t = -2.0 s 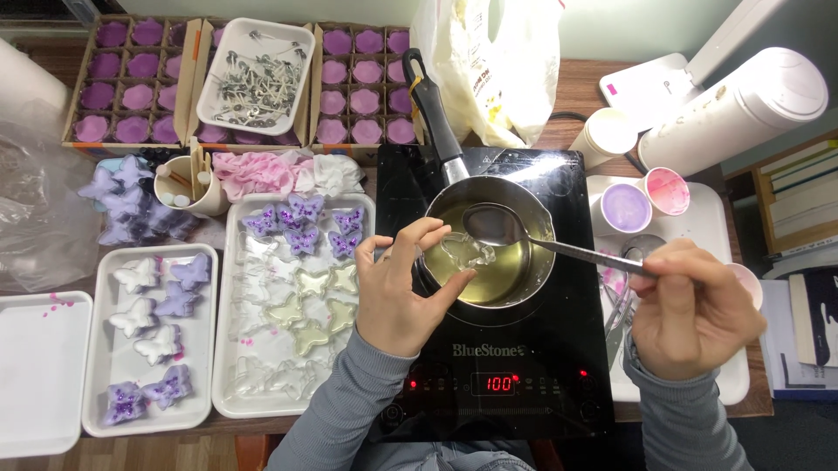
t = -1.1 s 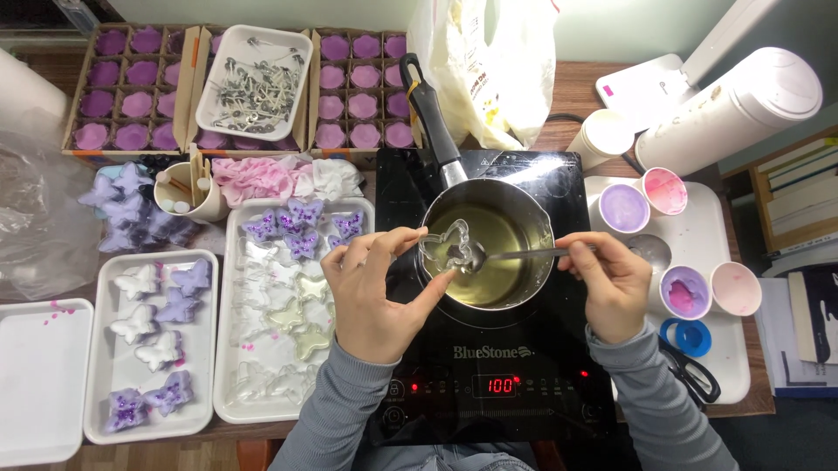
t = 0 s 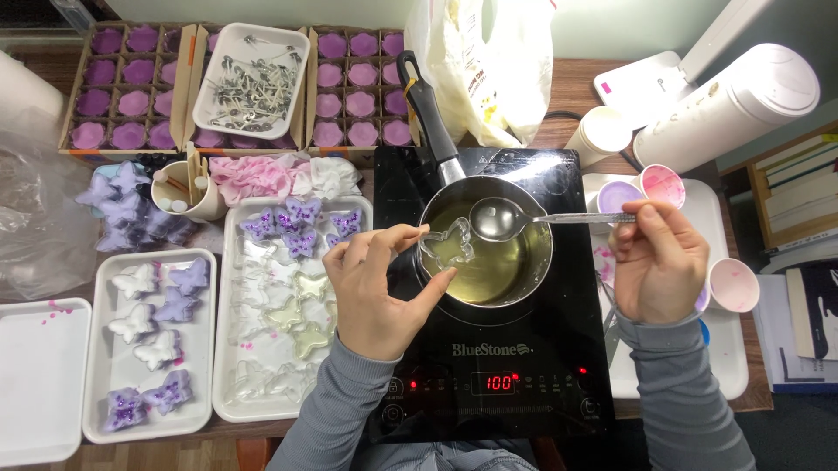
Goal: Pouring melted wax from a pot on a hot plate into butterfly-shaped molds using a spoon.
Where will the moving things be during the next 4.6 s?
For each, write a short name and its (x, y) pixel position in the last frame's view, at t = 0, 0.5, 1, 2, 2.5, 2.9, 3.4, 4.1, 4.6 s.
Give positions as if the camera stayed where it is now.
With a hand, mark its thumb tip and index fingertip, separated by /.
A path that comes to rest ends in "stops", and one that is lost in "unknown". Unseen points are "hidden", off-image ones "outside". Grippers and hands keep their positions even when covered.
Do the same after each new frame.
metal spoon: (553, 218) (556, 219) (547, 229) (543, 234) (520, 238) (514, 239) (488, 246) stops
clear butterfly mold: (448, 245) (465, 248) (467, 247) (455, 246) (456, 249) (459, 254) (453, 264) (345, 314) (271, 333)
left hand: (451, 275)/(417, 232) (471, 270)/(438, 227) (470, 270)/(435, 225) (456, 275)/(420, 232) (460, 277)/(421, 235) (462, 282)/(425, 236) (456, 295)/(418, 249) (355, 344)/(311, 301) (282, 365)/(239, 324)
right hand: (652, 210)/(634, 209) (667, 207)/(646, 212) (654, 221)/(636, 223) (630, 226)/(614, 222) (568, 235)/(563, 225) (558, 237)/(570, 219) (480, 298)/(483, 243) (367, 338)/(344, 277) (294, 357)/(273, 309)

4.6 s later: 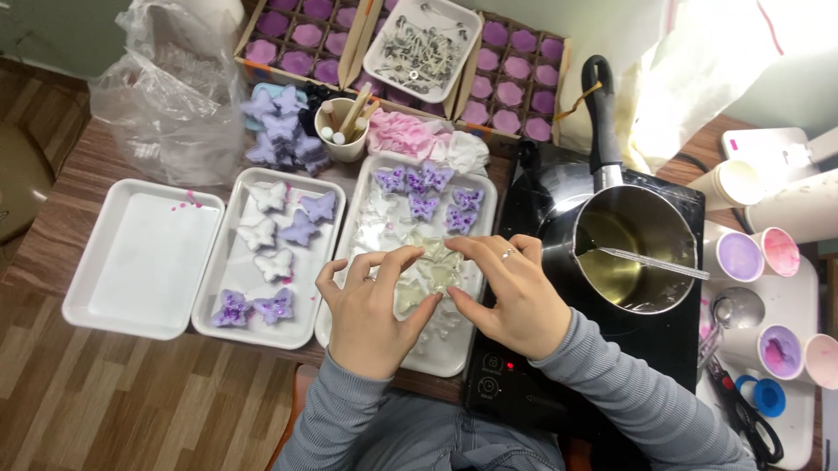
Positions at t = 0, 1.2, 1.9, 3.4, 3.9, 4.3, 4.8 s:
clear butterfly mold: (439, 267) (375, 293) (375, 293) (385, 288) (381, 287) stops
left hand: (436, 299)/(418, 249) (366, 310)/(352, 274) (366, 307)/(351, 274) (369, 300)/(354, 267) (388, 276)/(384, 255) (408, 281)/(404, 266) (422, 312)/(419, 295)
right hand: (452, 295)/(450, 246) (380, 304)/(374, 275) (377, 302)/(374, 273) (396, 280)/(392, 254) (479, 245)/(458, 231) (468, 263)/(459, 252) (438, 326)/(440, 292)

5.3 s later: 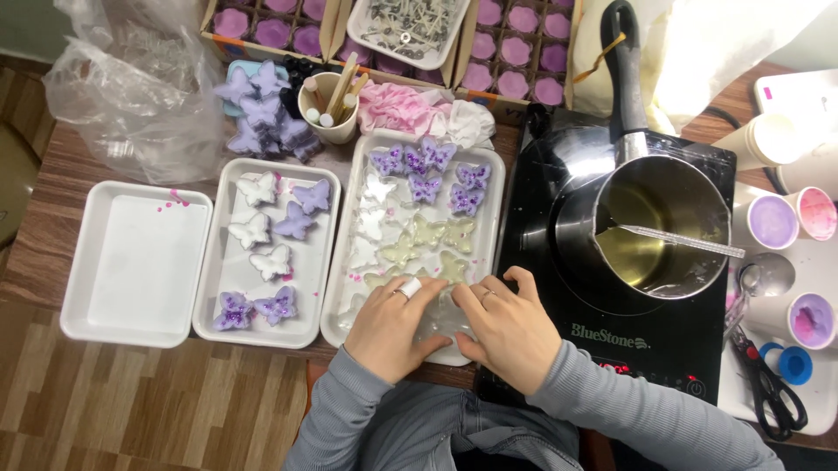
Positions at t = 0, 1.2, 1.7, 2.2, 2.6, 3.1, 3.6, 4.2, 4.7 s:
metal spoon: (670, 237) (660, 235) (670, 239) (653, 255) (649, 251) (734, 225) (738, 237) (749, 251) (760, 228)
clear butterfly mold: (443, 314) (632, 305) (637, 288) (633, 264) (631, 254) (669, 245) (678, 233) (687, 234) (689, 232)
left hand: (445, 341)/(445, 279) (625, 336)/(608, 275) (629, 320)/(613, 260) (623, 295)/(612, 232) (620, 283)/(607, 223) (661, 273)/(640, 218) (676, 262)/(656, 208) (680, 261)/(666, 206) (676, 262)/(664, 206)
right hand: (457, 339)/(461, 295) (737, 246)/(757, 239) (744, 255)/(739, 238) (751, 265)/(735, 255) (768, 268)/(751, 258) outside outside outside outside

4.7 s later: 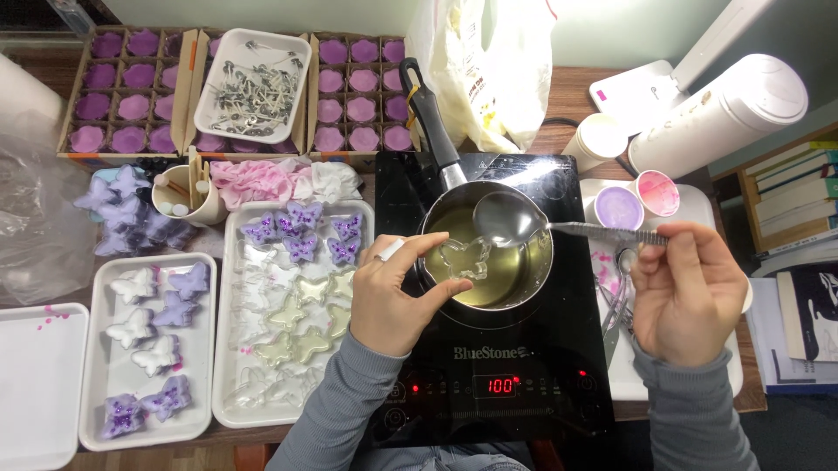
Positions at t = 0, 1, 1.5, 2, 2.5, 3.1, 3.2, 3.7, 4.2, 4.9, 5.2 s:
metal spoon: (568, 229) (509, 261) (537, 228) (553, 229) (554, 245) (566, 247) (576, 231) (526, 239) (505, 244) (517, 240) (517, 240)
clear butterfly mold: (465, 258) (454, 256) (457, 259) (463, 257) (465, 257) (464, 259) (465, 258) (452, 257) (451, 272) (413, 308) (373, 328)
left hand: (468, 285)/(443, 238) (458, 283)/(431, 238) (459, 288)/(434, 243) (469, 282)/(443, 239) (470, 281)/(445, 237) (470, 284)/(443, 239) (467, 286)/(441, 241) (457, 287)/(429, 241) (453, 302)/(426, 254) (422, 339)/(391, 289) (381, 362)/(347, 310)
right hand: (685, 234)/(666, 235) (572, 249)/(560, 246) (625, 226)/(613, 223) (655, 224)/(640, 220) (661, 243)/(647, 246) (691, 253)/(675, 255) (698, 234)/(679, 239) (592, 232)/(580, 228) (565, 240)/(559, 232) (434, 337)/(430, 277) (395, 352)/(383, 297)

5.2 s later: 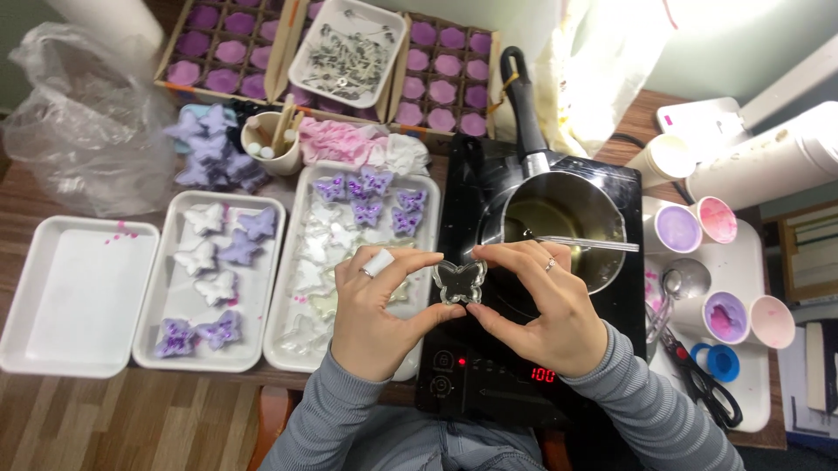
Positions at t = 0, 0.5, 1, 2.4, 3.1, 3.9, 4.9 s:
clear butterfly mold: (460, 281) (388, 310) (366, 326) (370, 318) hidden hidden hidden
clear butterfly mold: hidden hidden hidden (354, 341) (354, 340) (364, 322) (485, 239)
left hand: (459, 315)/(437, 261) (387, 339)/(366, 287) (364, 348)/(350, 309) (365, 354)/(344, 317) (359, 360)/(341, 319) (372, 351)/(355, 295) (491, 269)/(468, 194)
right hand: (475, 308)/(481, 252) (407, 336)/(398, 285) (379, 349)/(371, 310) (386, 338)/(385, 307) (364, 353)/(361, 326) (374, 330)/(371, 312) (595, 247)/(624, 222)

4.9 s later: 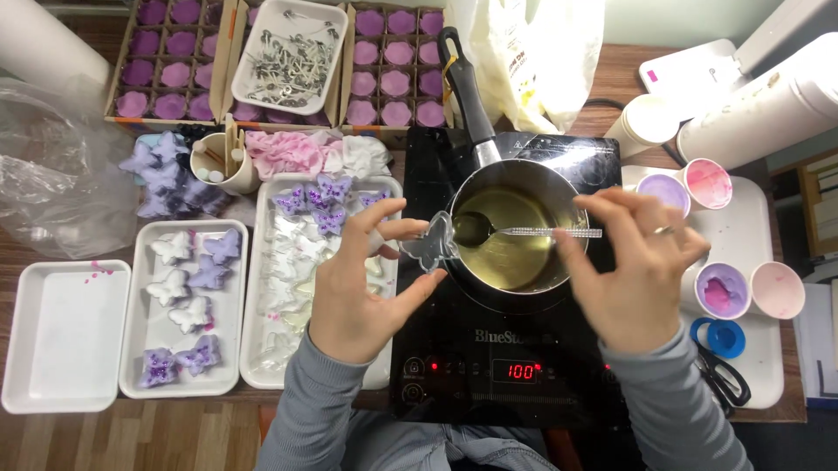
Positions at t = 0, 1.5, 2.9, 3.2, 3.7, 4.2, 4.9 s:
metal spoon: (529, 232) (547, 228) (596, 205) (587, 213) (588, 224) (610, 195) (542, 238)
clear butterfly mold: (429, 243) (480, 238) (495, 238) (503, 233) (499, 231) (495, 227) (489, 221)
left hand: (439, 275)/(395, 200) (477, 264)/(458, 214) (496, 266)/(472, 201) (507, 259)/(470, 182) (503, 258)/(463, 183) (493, 256)/(462, 186) (489, 249)/(473, 200)
right hand: (556, 235)/(582, 203) (606, 218)/(591, 211) (715, 191)/(691, 192) (703, 196)/(679, 196) (720, 222)/(695, 222) (728, 194)/(709, 191) (612, 212)/(595, 213)

